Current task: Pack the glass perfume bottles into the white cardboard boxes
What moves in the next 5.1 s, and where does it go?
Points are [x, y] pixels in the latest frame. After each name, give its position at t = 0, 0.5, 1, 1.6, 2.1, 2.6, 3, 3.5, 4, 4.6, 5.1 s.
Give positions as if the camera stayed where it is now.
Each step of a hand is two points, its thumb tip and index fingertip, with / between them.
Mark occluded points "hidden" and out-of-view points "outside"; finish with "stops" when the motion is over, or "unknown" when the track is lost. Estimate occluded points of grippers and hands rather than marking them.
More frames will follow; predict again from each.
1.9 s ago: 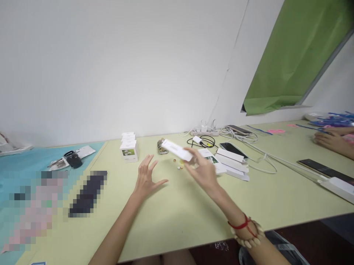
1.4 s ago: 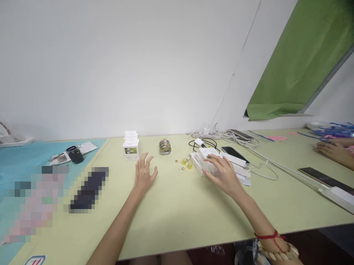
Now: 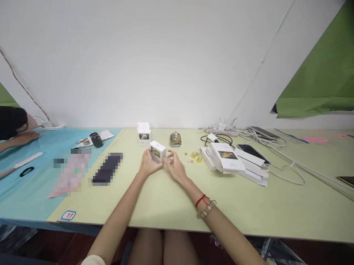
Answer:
white box with light green flower picture: [158, 152] [163, 154] [163, 154] [162, 152] [164, 153] [164, 155] [169, 154] [168, 155] [167, 151] stops
left hand: [162, 161]/[153, 151] [167, 162]/[159, 147] [167, 161]/[160, 147] [165, 161]/[158, 147] [166, 161]/[160, 147] [166, 160]/[161, 146] [167, 163]/[168, 151] [162, 156]/[161, 146] [168, 159]/[167, 151] [168, 161]/[164, 153] [169, 161]/[166, 154]
right hand: [166, 160]/[168, 152] [166, 159]/[168, 150] [166, 158]/[170, 151] [166, 159]/[169, 153] [167, 159]/[172, 153] [165, 162]/[169, 164] [168, 158]/[165, 156] [176, 152]/[172, 149] [173, 154]/[169, 148] [172, 155]/[174, 151] [173, 154]/[172, 155]

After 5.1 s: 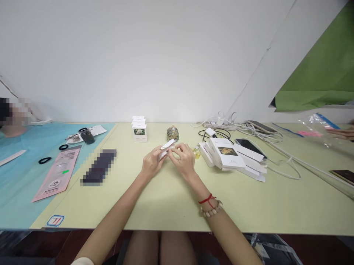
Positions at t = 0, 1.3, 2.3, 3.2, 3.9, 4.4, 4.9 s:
white box with light green flower picture: [166, 149] [160, 152] [146, 150] stops
small perfume bottle cap: hidden hidden [170, 149] [172, 149] [189, 150] [197, 156] [197, 156]
left hand: [166, 158]/[163, 152] [162, 160]/[171, 150] [170, 163]/[171, 151] [171, 162]/[174, 151] [170, 162]/[169, 151] stops
right hand: [171, 151]/[169, 152] [170, 156]/[170, 152] [169, 152]/[169, 149] [171, 151]/[169, 146] [188, 152]/[188, 149] [169, 151]/[168, 149] [186, 152]/[185, 151]

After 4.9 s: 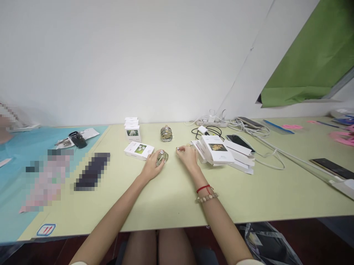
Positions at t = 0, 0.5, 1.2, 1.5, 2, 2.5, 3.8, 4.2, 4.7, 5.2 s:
white box with light green flower picture: [139, 150] [139, 150] [139, 150] [139, 150] [139, 150] [139, 150] [150, 152] [150, 153] [159, 152] [148, 144]
glass perfume bottle: [162, 157] [162, 157] [162, 157] [161, 157] [168, 152] [168, 147] [169, 139] stops
white cardboard insert: hidden hidden hidden hidden hidden hidden hidden hidden [165, 147] [217, 127]
left hand: [164, 160]/[164, 152] [164, 161]/[164, 152] [164, 161]/[164, 152] [165, 163]/[161, 149] [160, 158]/[157, 148] [158, 158]/[159, 151] [160, 161]/[156, 153] [150, 149]/[148, 159] [155, 158]/[156, 148] [150, 153]/[143, 147]
right hand: [179, 151]/[179, 150] [180, 149]/[180, 149] [180, 151]/[178, 150] [162, 156]/[161, 147] [166, 154]/[166, 143] [167, 151]/[172, 145] [156, 157]/[156, 146] [158, 156]/[157, 150] [169, 150]/[165, 149] [217, 140]/[231, 136]

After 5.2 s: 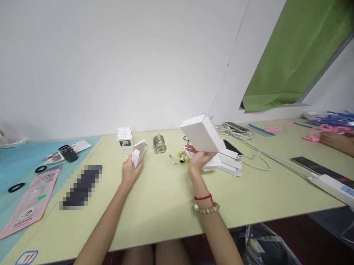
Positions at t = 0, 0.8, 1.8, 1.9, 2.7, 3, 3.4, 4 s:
white box with light green flower picture: [139, 153] [153, 161] [199, 146] stops
white box with dark green flower picture: [126, 144] [126, 144] [126, 144] [126, 144] [126, 144] [126, 146] [148, 160] [148, 161]
white cardboard insert: [202, 134] [218, 146] stops
left hand: [142, 162]/[136, 156] [152, 170]/[147, 164] [147, 164]/[148, 160] [144, 163]/[146, 159] [136, 149]/[120, 145] [134, 152]/[119, 150] [150, 171]/[139, 155] [152, 169]/[141, 154]
right hand: [203, 146]/[216, 141] [229, 143]/[242, 136] [195, 160]/[200, 144] [185, 157]/[187, 145] [146, 197]/[150, 185] [147, 185]/[149, 180] [151, 168]/[153, 153] [151, 165]/[152, 158]

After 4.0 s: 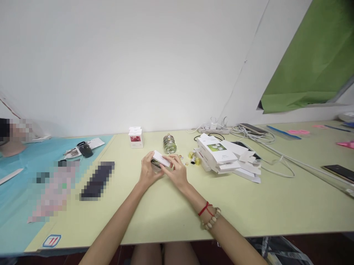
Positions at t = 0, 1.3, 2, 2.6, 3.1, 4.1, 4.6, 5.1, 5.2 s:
white box with dark green flower picture: [160, 160] [153, 162] [155, 164] [156, 165] [153, 164] [154, 162] [146, 158] [128, 156] [139, 155]
left hand: [163, 169]/[153, 154] [161, 169]/[158, 156] [162, 170]/[153, 154] [164, 171]/[156, 156] [161, 170]/[154, 154] [164, 169]/[161, 155] [154, 165]/[153, 152] [138, 160]/[131, 146] [146, 162]/[141, 147]
right hand: [163, 165]/[163, 158] [160, 172]/[163, 176] [165, 164]/[161, 162] [164, 166]/[163, 166] [161, 169]/[158, 175] [166, 167]/[161, 159] [168, 166]/[164, 158] [171, 166]/[168, 162] [170, 166]/[168, 162]

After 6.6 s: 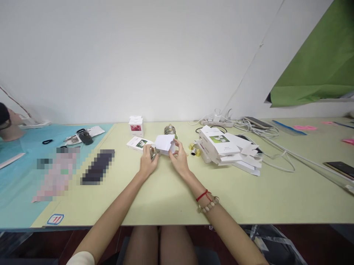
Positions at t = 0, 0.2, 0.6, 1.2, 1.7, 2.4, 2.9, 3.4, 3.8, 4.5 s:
glass perfume bottle: [154, 153] [157, 158] [158, 159] [159, 159] [162, 159] [163, 160] [167, 158] [169, 154] [173, 147] [175, 144]
white cardboard insert: [165, 144] [158, 141] [153, 144] [155, 144] [155, 142] [156, 147] [156, 147] [156, 147] [156, 147] [150, 143]
small perfume bottle cap: hidden hidden [159, 151] [161, 152] [185, 141] [187, 150] [187, 151] hidden hidden hidden
left hand: [157, 155]/[155, 149] [158, 160]/[158, 154] [165, 162]/[162, 161] [164, 162]/[165, 158] [167, 162]/[164, 150] [167, 165]/[163, 148] [170, 163]/[164, 148] [166, 159]/[166, 158] [163, 158]/[166, 155] [152, 152]/[145, 141]
right hand: [170, 151]/[174, 139] [166, 153]/[167, 140] [161, 156]/[160, 150] [162, 155]/[162, 150] [183, 143]/[184, 138] [189, 150]/[188, 150] [191, 151]/[189, 149] [174, 148]/[179, 152] [176, 154]/[177, 154] [173, 152]/[177, 140]

